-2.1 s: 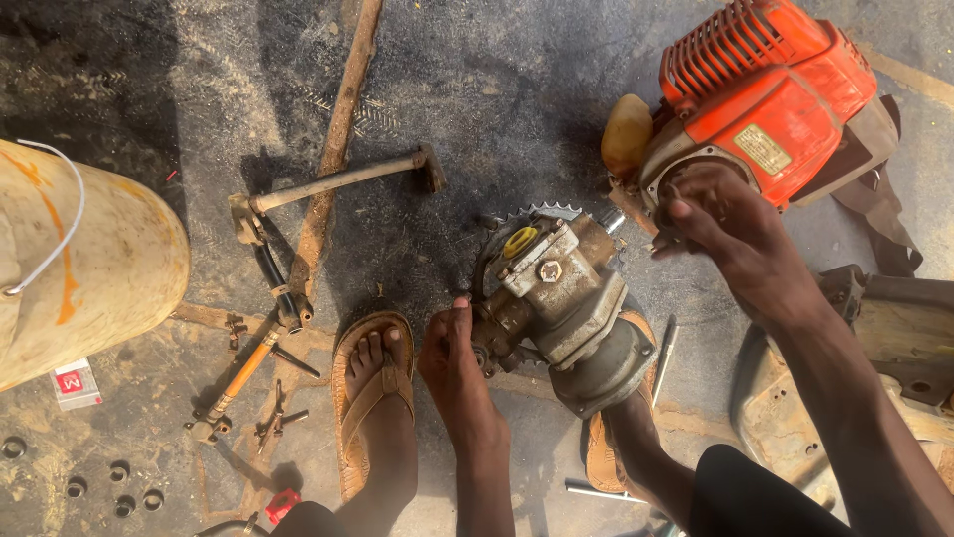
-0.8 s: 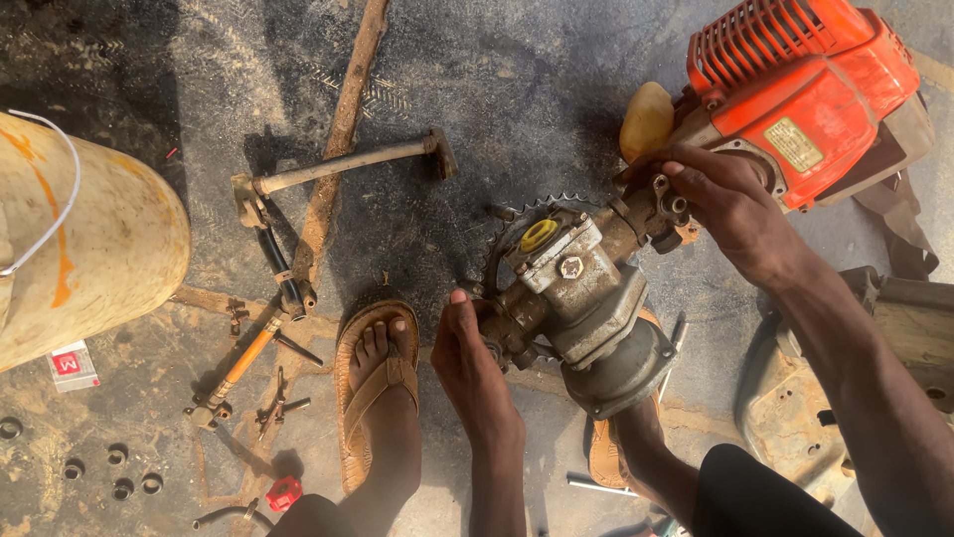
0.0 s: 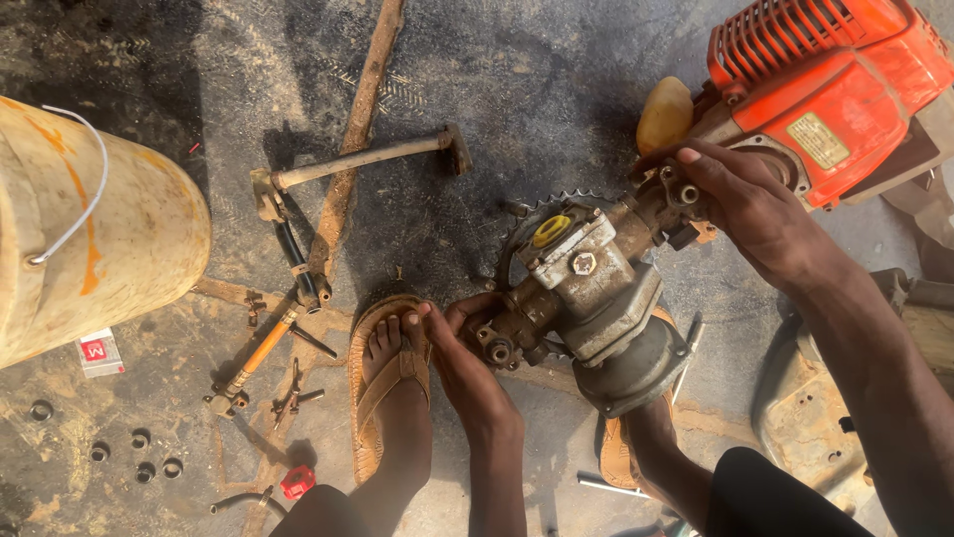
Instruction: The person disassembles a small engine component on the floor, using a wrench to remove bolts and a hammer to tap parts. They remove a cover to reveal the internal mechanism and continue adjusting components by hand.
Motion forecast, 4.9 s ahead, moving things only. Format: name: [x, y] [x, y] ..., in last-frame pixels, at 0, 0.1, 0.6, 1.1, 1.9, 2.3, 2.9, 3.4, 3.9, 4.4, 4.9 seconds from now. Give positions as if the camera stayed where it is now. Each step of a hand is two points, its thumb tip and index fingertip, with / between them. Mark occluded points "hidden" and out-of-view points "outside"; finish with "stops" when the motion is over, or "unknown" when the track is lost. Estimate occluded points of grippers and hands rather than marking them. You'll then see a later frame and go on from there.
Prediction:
grey metal gearbox with yellow seal: [595, 298] [599, 299] [595, 301] [600, 301] [585, 307] [576, 311] [572, 307] [563, 307] [546, 315] [554, 316] [561, 325]
rusty metal shaft coupling: [672, 201] [677, 204] [669, 204] [673, 199] [671, 203] [737, 196] [662, 292] [660, 287] [666, 286] [666, 283] [758, 264]
rusty metal shaft coupling: [507, 339] [509, 340] [508, 337] [511, 335] [509, 336] [506, 343] [511, 343] [510, 350] [511, 358] [434, 361] [401, 292]
left hand: [428, 314]/[467, 304] [446, 310]/[451, 299] [516, 307]/[518, 304] [534, 314]/[523, 303] [519, 316]/[511, 308] [513, 324]/[500, 312] [515, 325]/[499, 312] [506, 326]/[500, 321] [500, 338]/[485, 325] [409, 330]/[412, 324] [416, 278]/[394, 264]
right hand: [692, 157]/[658, 160] [694, 161]/[677, 149] [712, 158]/[668, 158] [657, 214]/[649, 169] [643, 220]/[636, 179] [717, 198]/[713, 170] [612, 331]/[639, 263] [605, 324]/[631, 253] [603, 321]/[629, 251] [605, 323]/[620, 259] [710, 271]/[752, 217]

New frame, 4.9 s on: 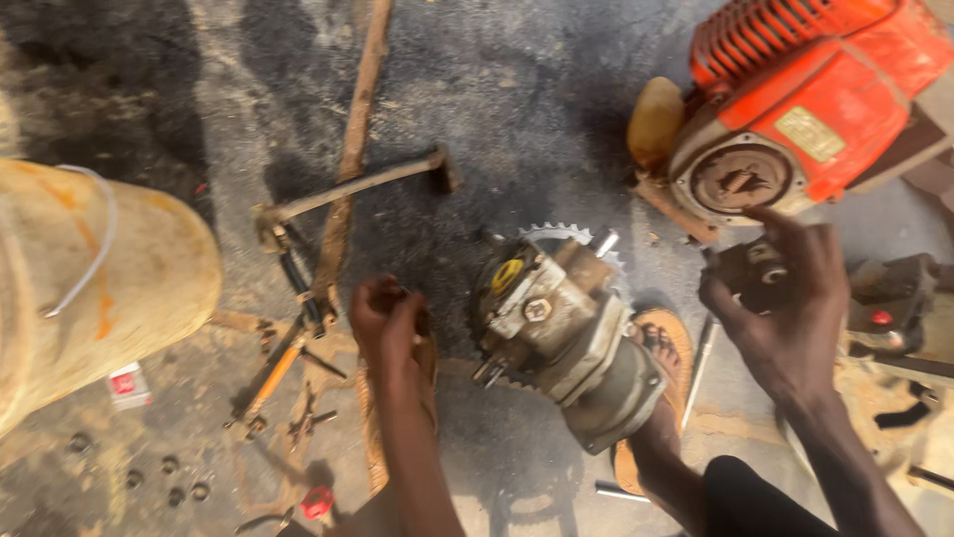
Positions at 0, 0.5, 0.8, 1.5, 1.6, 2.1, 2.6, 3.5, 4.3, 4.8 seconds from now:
grey metal gearbox with yellow seal: [563, 331] [563, 331] [563, 331] [571, 343] [572, 343] [589, 341] [640, 321] [606, 334] [542, 330] [560, 278]
rusty metal shaft coupling: [757, 274] [765, 293] [757, 287] stops
rusty metal shaft coupling: [400, 310] [400, 245] [394, 245] [374, 271] stops
steel T-handle socket wrench: [693, 391] [693, 391] [693, 391] [693, 391] [693, 391] [693, 391] [693, 391] [693, 391] [649, 371] [676, 350]
left hand: [419, 294]/[398, 281] [418, 254]/[393, 226] [419, 253]/[393, 223] [531, 399]/[487, 377] [536, 404]/[502, 391] [561, 361]/[527, 386] [594, 375]/[545, 360] [652, 390]/[580, 257] [602, 356]/[506, 245] [602, 305]/[526, 195]
right hand: [711, 281]/[753, 223] [741, 292]/[764, 272] [727, 298]/[769, 261] [622, 241]/[604, 218] [599, 253]/[588, 234] [610, 250]/[607, 244] [726, 249]/[704, 238] [669, 287]/[662, 251] [641, 491]/[642, 462] [704, 467]/[705, 436]

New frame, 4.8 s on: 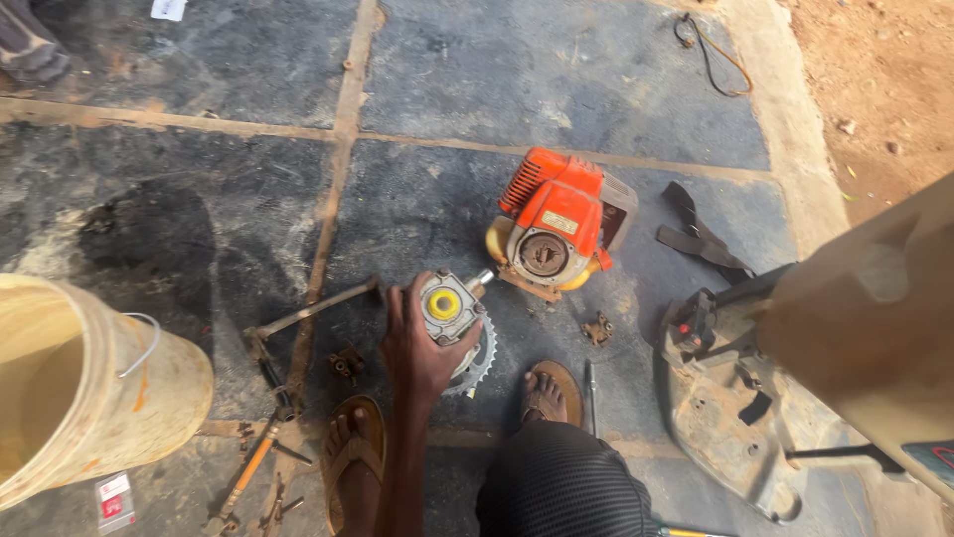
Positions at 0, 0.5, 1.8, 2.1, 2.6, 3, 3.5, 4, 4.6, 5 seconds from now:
grey metal gearbox with yellow seal: [446, 309] [446, 315] [449, 308] [448, 306] [453, 305] [456, 304] [457, 306] stops
steel T-handle socket wrench: [592, 410] [655, 378] [536, 247] [521, 251] [521, 254] [500, 252] [472, 269] [494, 265] [483, 261] [494, 247]
left hand: [480, 329]/[424, 277] [484, 331]/[433, 277] [492, 323]/[439, 267] [492, 320]/[441, 266] [494, 320]/[445, 262] [494, 317]/[446, 256] [494, 318]/[447, 255] [497, 333]/[465, 261] stops
right hand: [649, 508]/[641, 481] [742, 396]/[723, 362] [613, 128]/[615, 141] [595, 140]/[601, 144] [585, 154]/[617, 125] [578, 136]/[593, 114] [532, 145]/[535, 112] [507, 131]/[571, 152] [531, 109]/[514, 125] [615, 103]/[516, 82]

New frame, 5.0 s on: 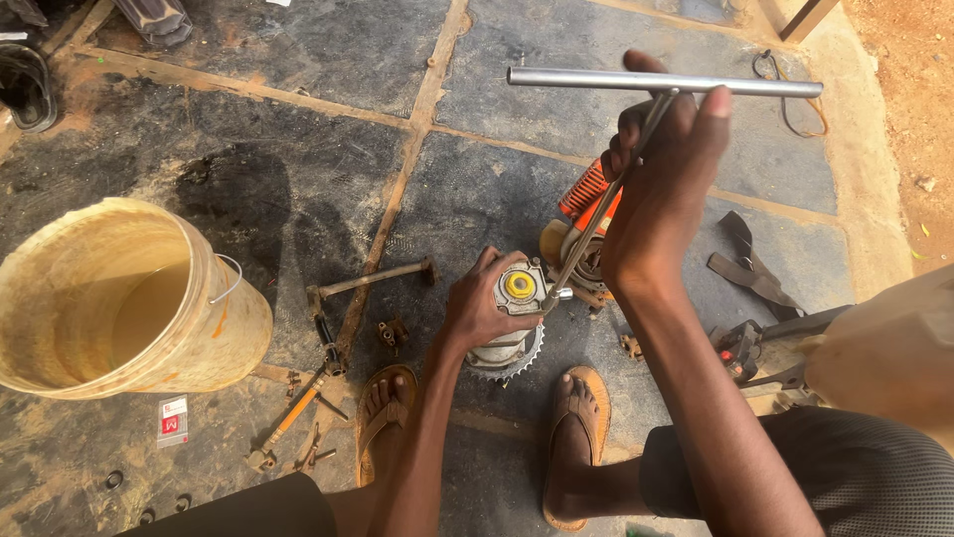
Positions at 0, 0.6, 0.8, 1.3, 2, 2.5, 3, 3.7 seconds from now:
steel T-handle socket wrench: [611, 194] [596, 210] [589, 199] [559, 184] [554, 160] [556, 135] [518, 155] [524, 151]
left hand: [539, 327]/[519, 258] [538, 329]/[519, 258] [541, 327]/[518, 257] [540, 338]/[504, 240] [541, 333]/[509, 248] [541, 329]/[506, 252] stops
right hand: [722, 93]/[627, 78] [657, 116]/[634, 88] [696, 100]/[618, 102] [668, 75]/[611, 117] [614, 46]/[600, 51] [580, 50]/[582, 65] [553, 62]/[549, 58] [541, 71]/[552, 63]

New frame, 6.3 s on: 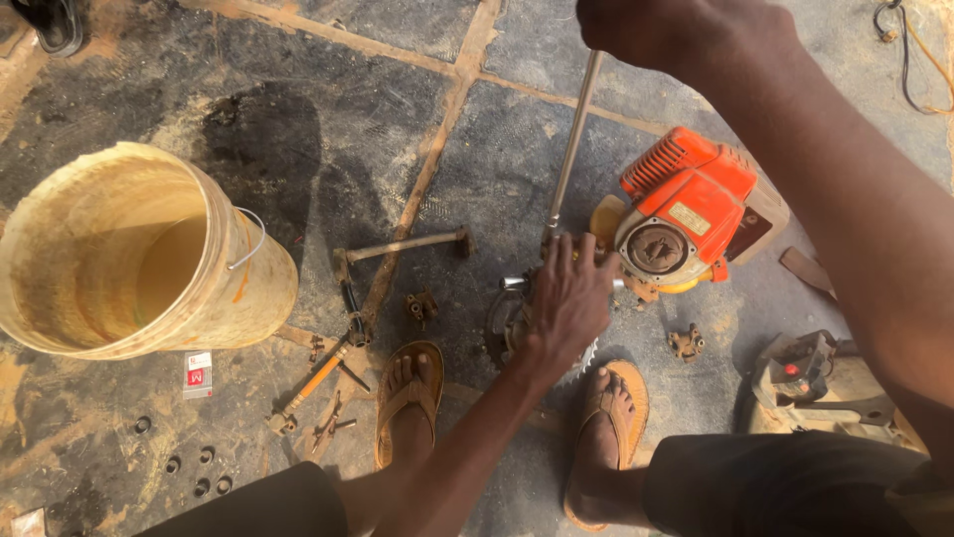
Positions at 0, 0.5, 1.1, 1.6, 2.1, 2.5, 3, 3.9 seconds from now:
grey metal gearbox with yellow seal: [555, 291] [554, 288] [566, 316] [561, 331] [558, 334] [560, 343] [567, 357] [550, 322]
steel T-handle socket wrench: hidden hidden [653, 124] [626, 167] [605, 210] [604, 216] [618, 256] [631, 230]
left hand: [592, 281]/[597, 268] [605, 284]/[580, 242] [588, 328]/[593, 293] [581, 348]/[586, 296] [578, 341]/[582, 304] [577, 351]/[576, 326] [613, 369]/[616, 332] [578, 314]/[586, 299]

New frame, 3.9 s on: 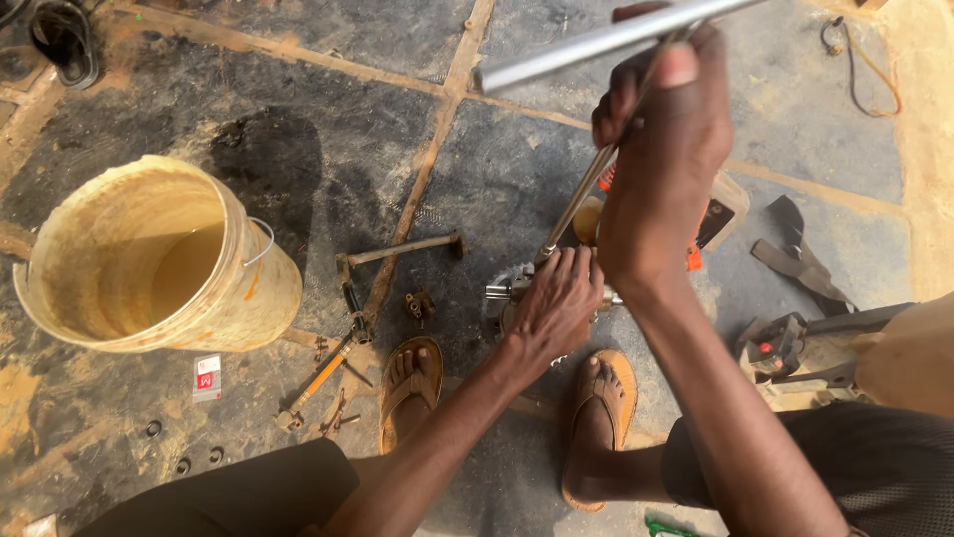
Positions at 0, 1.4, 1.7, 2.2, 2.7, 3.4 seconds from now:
steel T-handle socket wrench: [608, 152] [590, 155] [590, 177] [606, 163] [690, 149] [682, 152]
left hand: [572, 286]/[578, 272] [579, 285]/[583, 259] [580, 282]/[586, 259] [608, 303]/[598, 254] [602, 299]/[587, 249] [600, 300]/[558, 233]
right hand: [667, 59]/[630, 53] [569, 79]/[600, 25] [665, 30]/[601, 160] [775, 27]/[656, 102] [897, 30]/[762, 85] [825, 32]/[761, 43]

